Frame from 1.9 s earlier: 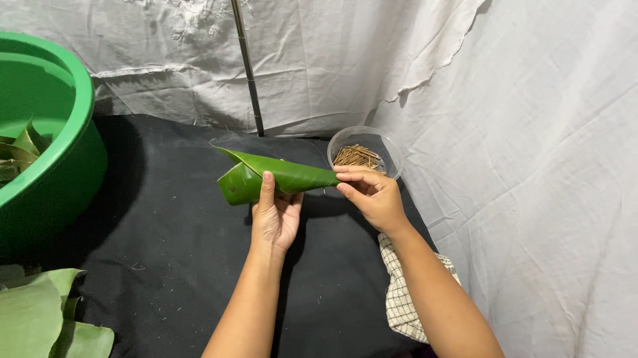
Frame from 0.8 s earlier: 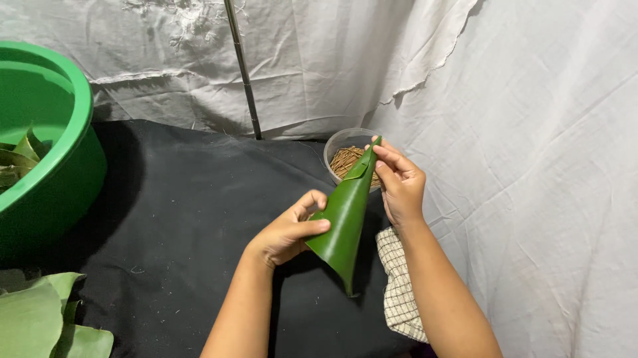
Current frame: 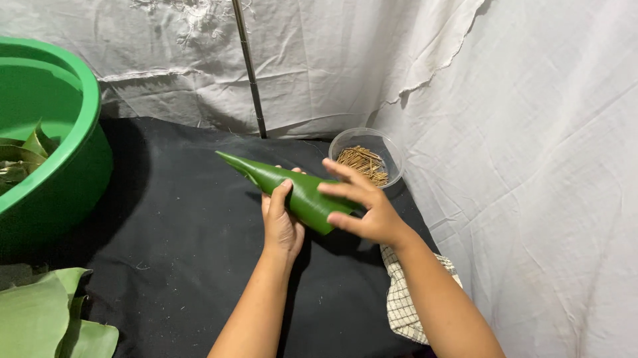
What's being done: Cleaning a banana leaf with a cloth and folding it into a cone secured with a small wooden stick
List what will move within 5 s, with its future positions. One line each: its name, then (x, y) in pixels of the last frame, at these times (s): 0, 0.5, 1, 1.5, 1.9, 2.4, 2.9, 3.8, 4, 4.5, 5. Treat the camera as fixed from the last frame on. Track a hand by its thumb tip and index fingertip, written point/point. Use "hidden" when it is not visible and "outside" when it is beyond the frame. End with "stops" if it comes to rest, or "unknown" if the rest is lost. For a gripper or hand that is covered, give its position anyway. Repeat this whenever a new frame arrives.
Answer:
rolled banana leaf cone: (295, 192) (287, 191) (290, 190) (286, 187) (283, 185) (289, 189) (290, 189) (275, 177) (289, 179) (324, 164) (327, 149)
left hand: (291, 178)/(282, 169) (294, 184)/(275, 165) (302, 184)/(282, 162) (300, 184)/(282, 167) (301, 182)/(282, 166) (306, 185)/(285, 164) (295, 180)/(272, 168) (248, 181)/(251, 165) (289, 186)/(262, 165) (362, 258)/(316, 159) (335, 200)/(315, 163)
right hand: (325, 222)/(318, 190) (330, 201)/(330, 195) (349, 174)/(333, 177) (330, 201)/(327, 198) (326, 204)/(329, 203) (332, 195)/(331, 191) (348, 181)/(343, 190) (342, 183)/(344, 173) (344, 184)/(338, 170) (365, 182)/(339, 159) (334, 198)/(336, 162)

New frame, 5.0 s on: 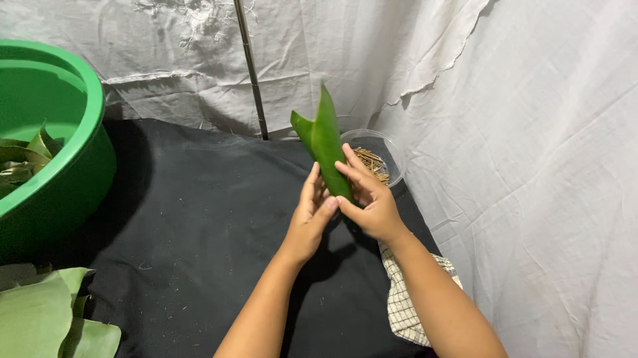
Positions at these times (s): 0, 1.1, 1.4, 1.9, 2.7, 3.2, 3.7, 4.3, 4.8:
rolled banana leaf cone: (328, 149) (277, 182) (275, 180) (272, 179) (317, 181) (319, 178) (308, 196) (294, 183) (225, 262)
left hand: (336, 200)/(316, 164) (286, 180)/(283, 164) (287, 180)/(278, 161) (286, 180)/(282, 168) (228, 181)/(298, 167) (320, 187)/(297, 170) (301, 177)/(297, 165) (291, 179)/(274, 168) (175, 245)/(190, 228)
right hand: (334, 199)/(336, 163) (335, 193)/(333, 181) (335, 188)/(334, 176) (337, 189)/(335, 174) (383, 166)/(375, 150) (334, 226)/(333, 168) (318, 254)/(309, 212) (317, 206)/(326, 158) (288, 257)/(286, 221)

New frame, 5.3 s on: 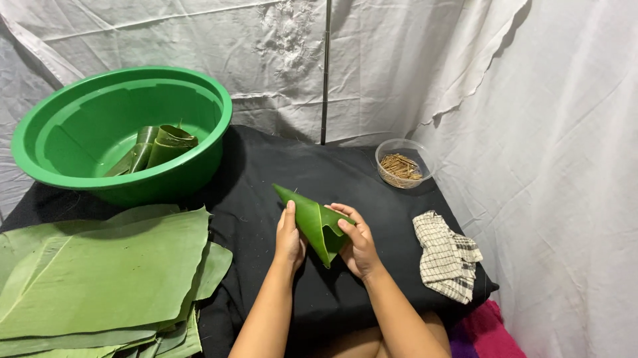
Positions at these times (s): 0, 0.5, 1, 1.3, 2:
rolled banana leaf cone: (316, 222) (313, 211) stops
left hand: (292, 202)/(300, 199) (305, 210)/(282, 195) (313, 212)/(292, 196) (311, 209)/(292, 196) (295, 208)/(290, 196)
right hand: (339, 218)/(333, 204) (336, 220)/(331, 200) (334, 222)/(327, 203) (320, 230)/(333, 207) (327, 227)/(331, 202)

